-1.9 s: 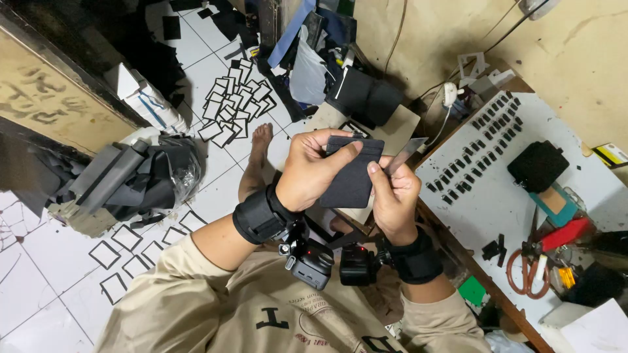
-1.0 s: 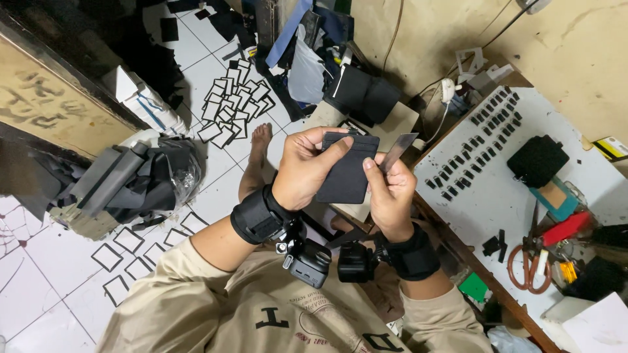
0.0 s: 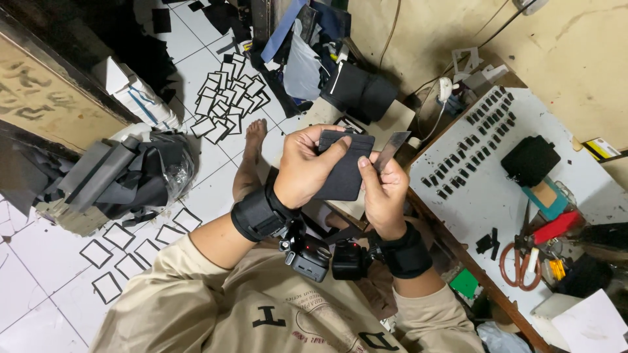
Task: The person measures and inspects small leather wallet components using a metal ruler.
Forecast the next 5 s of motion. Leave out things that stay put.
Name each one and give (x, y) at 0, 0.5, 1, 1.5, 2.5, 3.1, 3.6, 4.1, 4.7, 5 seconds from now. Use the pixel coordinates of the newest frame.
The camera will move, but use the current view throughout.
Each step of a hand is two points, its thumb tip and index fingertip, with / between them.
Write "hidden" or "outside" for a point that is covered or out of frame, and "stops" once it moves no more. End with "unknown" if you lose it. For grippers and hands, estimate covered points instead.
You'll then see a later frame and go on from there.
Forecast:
metal ruler: (388, 154) (387, 154) (385, 153) (381, 154) (423, 159) (482, 185) (511, 223) stops
black card wallet panel with white back: (343, 165) (344, 166) (343, 167) (337, 168) (386, 162) (449, 178) (551, 158) (554, 148) (561, 156) (551, 157)
left hand: (348, 141)/(351, 138) (348, 142)/(352, 137) (346, 142)/(348, 138) (343, 141)/(344, 138) (362, 179)/(367, 167) (409, 186)/(411, 184) (509, 156)/(505, 152) (522, 145)/(521, 143) (528, 183)/(532, 155) (516, 175)/(517, 144)
right hand: (363, 160)/(358, 156) (364, 160)/(360, 156) (362, 160)/(357, 155) (358, 162)/(354, 158) (400, 163)/(396, 162) (460, 187)/(458, 180) (496, 218)/(486, 213) stops

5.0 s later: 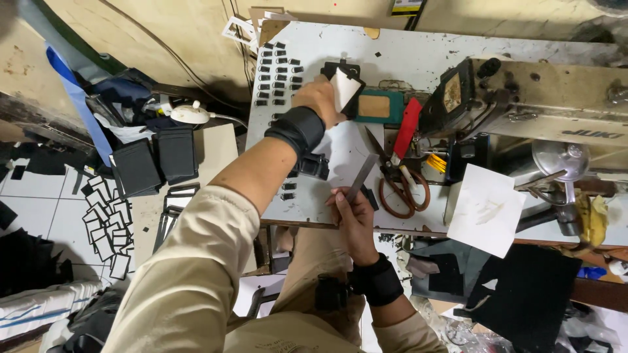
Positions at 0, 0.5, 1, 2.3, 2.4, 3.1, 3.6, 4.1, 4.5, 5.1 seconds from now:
metal ruler: (359, 181) (358, 183) (358, 185) (367, 187) (366, 188) (271, 235) (243, 246) (242, 255) (191, 287) (155, 312)
black card wallet panel with white back: (344, 89) (341, 73) (347, 95) stops
black card wallet panel with white back: hidden hidden hidden hidden hidden (206, 238) (207, 233) (202, 238) (161, 303) (139, 331)
left hand: (345, 119)/(323, 88) (342, 32)/(338, 30) (354, 72)/(347, 30) unknown
right hand: (341, 196)/(333, 191) (341, 196)/(332, 193) (341, 197)/(334, 194) (348, 200)/(348, 200) (350, 202)/(353, 202) (279, 251)/(276, 242) (254, 268)/(255, 252) (256, 272)/(254, 258) (212, 300)/(207, 282) (178, 322)/(162, 302)

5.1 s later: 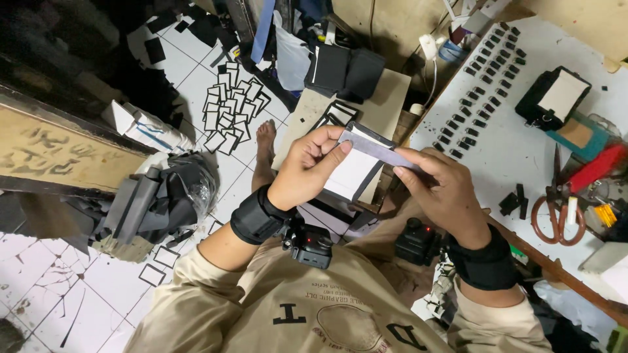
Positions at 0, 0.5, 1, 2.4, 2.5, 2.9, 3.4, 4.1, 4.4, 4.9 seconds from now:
metal ruler: (383, 154) (383, 152) (380, 153) (376, 153) (377, 153) (377, 152) (372, 150) (361, 146) (359, 143) (362, 134)
black card wallet panel with white back: (354, 163) (355, 161) (355, 161) (353, 164) (353, 164) (352, 163) (341, 159) (329, 156) (328, 155) (334, 148)
left hand: (348, 148)/(357, 139) (346, 147)/(354, 138) (344, 146)/(353, 139) (341, 148)/(348, 140) (342, 148)/(349, 140) (341, 147)/(347, 140) (334, 143)/(338, 139) (320, 144)/(323, 137) (319, 141)/(323, 134) (321, 135)/(326, 127)
right hand: (398, 171)/(398, 149) (399, 171)/(397, 147) (398, 171)/(396, 146) (399, 170)/(392, 147) (399, 170)/(393, 147) (398, 168)/(392, 146) (498, 65)/(498, 55) (493, 72)/(488, 69) (485, 67)/(478, 61) (376, 97)/(366, 91)

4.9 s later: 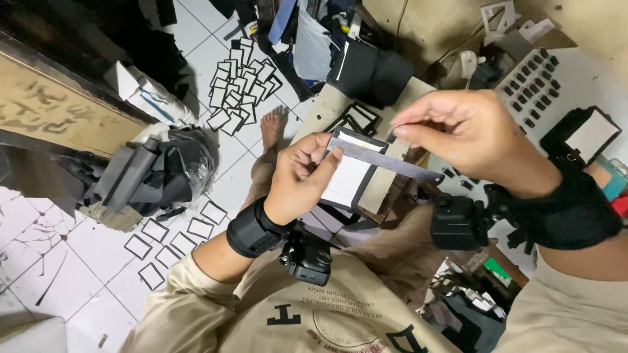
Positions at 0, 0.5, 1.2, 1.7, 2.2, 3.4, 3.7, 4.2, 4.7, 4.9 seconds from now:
metal ruler: (383, 162) (377, 162) (373, 161) (373, 161) (374, 162) (375, 161) (376, 162) (375, 159) (436, 120) (403, 108)
small black tab with metal ring: (388, 143) (359, 143) (356, 144) (356, 145) (358, 145) (359, 145) (360, 145) (359, 138) (358, 132) (368, 140)
right hand: (408, 130)/(399, 121) (363, 137)/(360, 133) (364, 138)/(358, 132) (362, 140)/(358, 133) (365, 141)/(360, 135) (367, 139)/(361, 132) (367, 139)/(361, 132) (374, 150)/(376, 118) (409, 152)/(408, 145) (388, 134)/(376, 121)

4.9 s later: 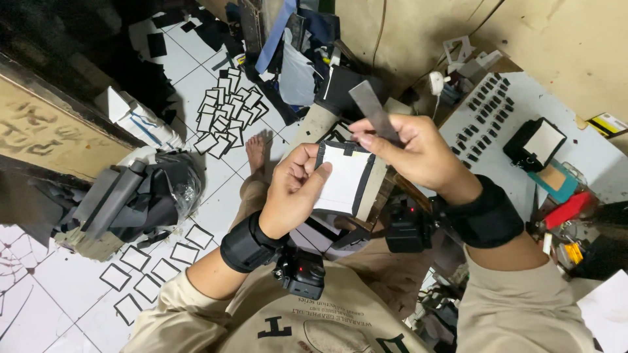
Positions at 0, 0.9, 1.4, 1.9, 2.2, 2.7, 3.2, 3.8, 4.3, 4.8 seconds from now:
metal ruler: (378, 118) (377, 113) (374, 115) (379, 164) (403, 165) (404, 171) (408, 171) (407, 169) (410, 166) (411, 166)
black card wallet panel with white back: (342, 178) (348, 185) (343, 183) (355, 147) (349, 179) (353, 195) (355, 187) (352, 183) (355, 185) (354, 188)
small black tab with metal ring: (348, 149) (352, 154) (347, 151) (360, 136) (360, 144) (361, 148) stops
left hand: (327, 165)/(332, 158) (345, 165)/(346, 159) (340, 162)/(340, 158) (344, 168)/(352, 149) (347, 161)/(349, 125) (349, 158)/(356, 153) (353, 171)/(358, 154) (356, 165)/(361, 155) (357, 165)/(359, 157) (357, 166)/(359, 162)
right hand: (366, 142)/(355, 131) (357, 147)/(354, 143) (356, 149)/(353, 139) (355, 166)/(363, 151) (368, 166)/(365, 167) (367, 175)/(363, 169) (370, 168)/(368, 167) (368, 167)/(368, 163) (369, 167)/(369, 155) (369, 166)/(368, 156)

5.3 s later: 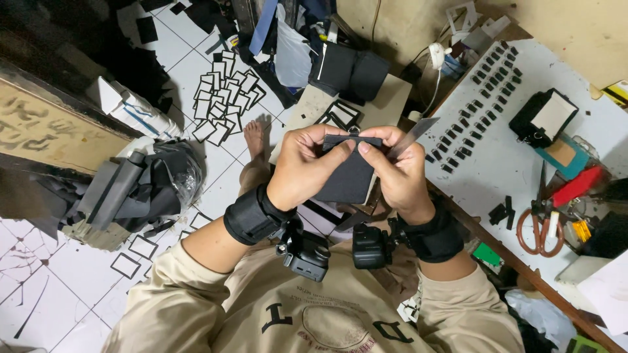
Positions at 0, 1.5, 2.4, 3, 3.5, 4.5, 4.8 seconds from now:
metal ruler: (406, 141) (403, 148) (408, 161) (519, 201) (520, 225) (491, 216) (444, 212)
black card wallet panel with white back: (349, 171) (351, 164) (355, 162) (467, 182) (559, 115) stops
left hand: (351, 147)/(353, 141) (347, 140)/(351, 132) (360, 137)/(364, 137) (438, 178)/(434, 178) (532, 108)/(529, 106) (457, 72)/(440, 73) (290, 92)/(279, 101)
right hand: (364, 146)/(361, 137) (368, 150)/(363, 148) (373, 152)/(369, 151) (485, 179)/(479, 181) (498, 213)/(492, 206) (469, 222)/(467, 220) (432, 221)/(434, 227)

